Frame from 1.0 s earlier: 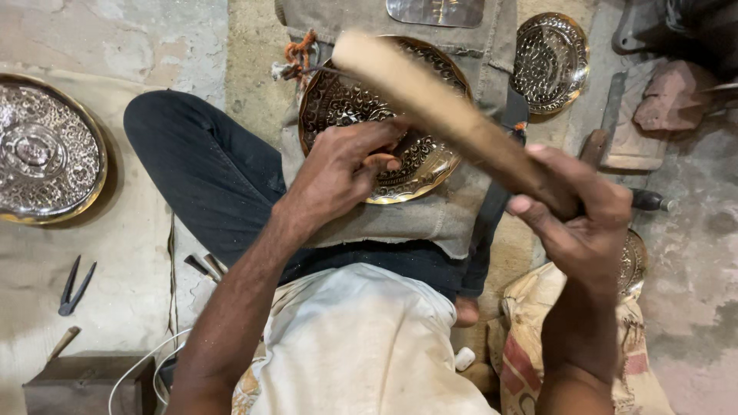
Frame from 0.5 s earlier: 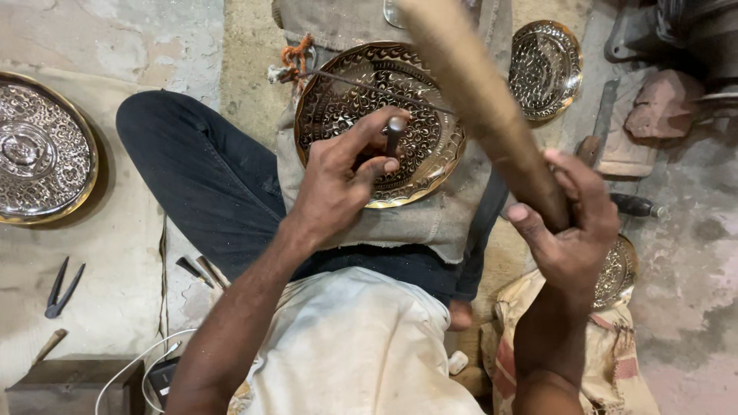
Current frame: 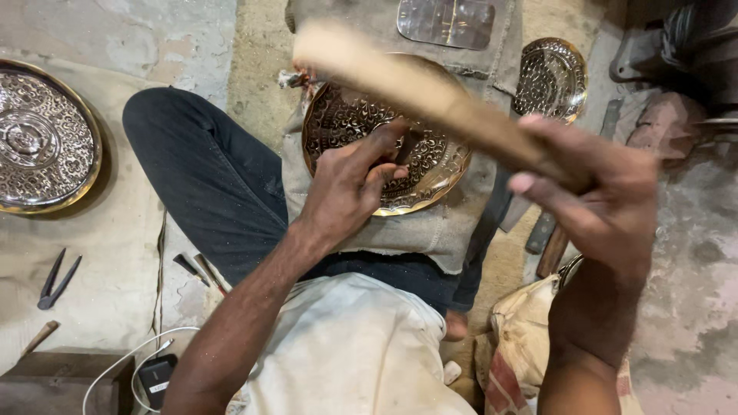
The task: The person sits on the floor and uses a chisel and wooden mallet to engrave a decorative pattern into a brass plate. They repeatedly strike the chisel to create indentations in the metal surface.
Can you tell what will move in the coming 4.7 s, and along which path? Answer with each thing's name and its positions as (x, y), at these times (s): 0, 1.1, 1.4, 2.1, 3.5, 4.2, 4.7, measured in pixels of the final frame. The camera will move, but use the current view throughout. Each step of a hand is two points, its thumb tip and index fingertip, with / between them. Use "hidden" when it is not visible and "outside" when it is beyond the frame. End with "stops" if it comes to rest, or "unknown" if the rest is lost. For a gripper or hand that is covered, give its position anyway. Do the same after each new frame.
wooden mallet stick: (447, 110) (530, 96) (507, 107) (443, 135) (525, 67) (524, 76) (535, 77)
left hand: (388, 167)/(403, 117) (389, 166)/(410, 123) (387, 167)/(410, 126) (397, 170)/(414, 145) (389, 162)/(411, 121) (386, 164)/(417, 123) (397, 164)/(419, 129)
right hand: (516, 179)/(530, 130) (526, 185)/(555, 138) (518, 181)/(556, 120) (499, 215)/(520, 159) (526, 167)/(565, 101) (527, 182)/(552, 124) (530, 182)/(559, 133)

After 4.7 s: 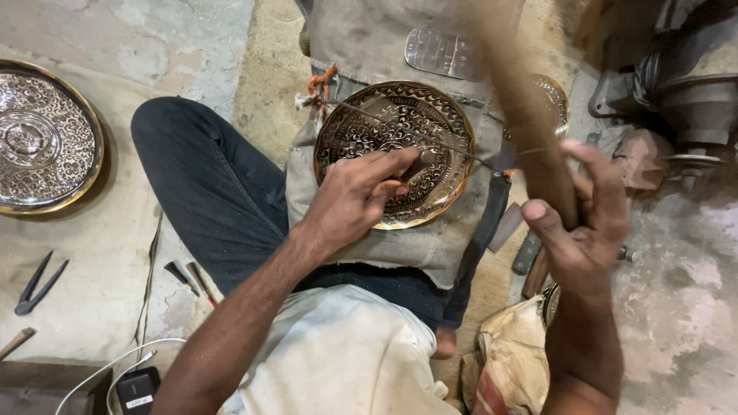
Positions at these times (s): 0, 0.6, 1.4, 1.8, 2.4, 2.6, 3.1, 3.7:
wooden mallet stick: (525, 113) (440, 148) (486, 111) (477, 129) (476, 136) (459, 148) (479, 146) (472, 159)
small steel chisel: (417, 165) (411, 169) (394, 144) (416, 169) stops
left hand: (395, 184)/(417, 152) (389, 184)/(419, 153) (388, 175)/(404, 130) (389, 180)/(421, 152) (378, 177)/(422, 152) (380, 176)/(423, 158) (382, 171)/(434, 151) (392, 168)/(431, 157)
right hand: (518, 207)/(545, 163) (504, 218)/(524, 162) (451, 201)/(482, 182) (472, 220)/(519, 173) (495, 222)/(527, 170) (493, 228)/(518, 178) (501, 225)/(539, 176) (510, 235)/(537, 188)

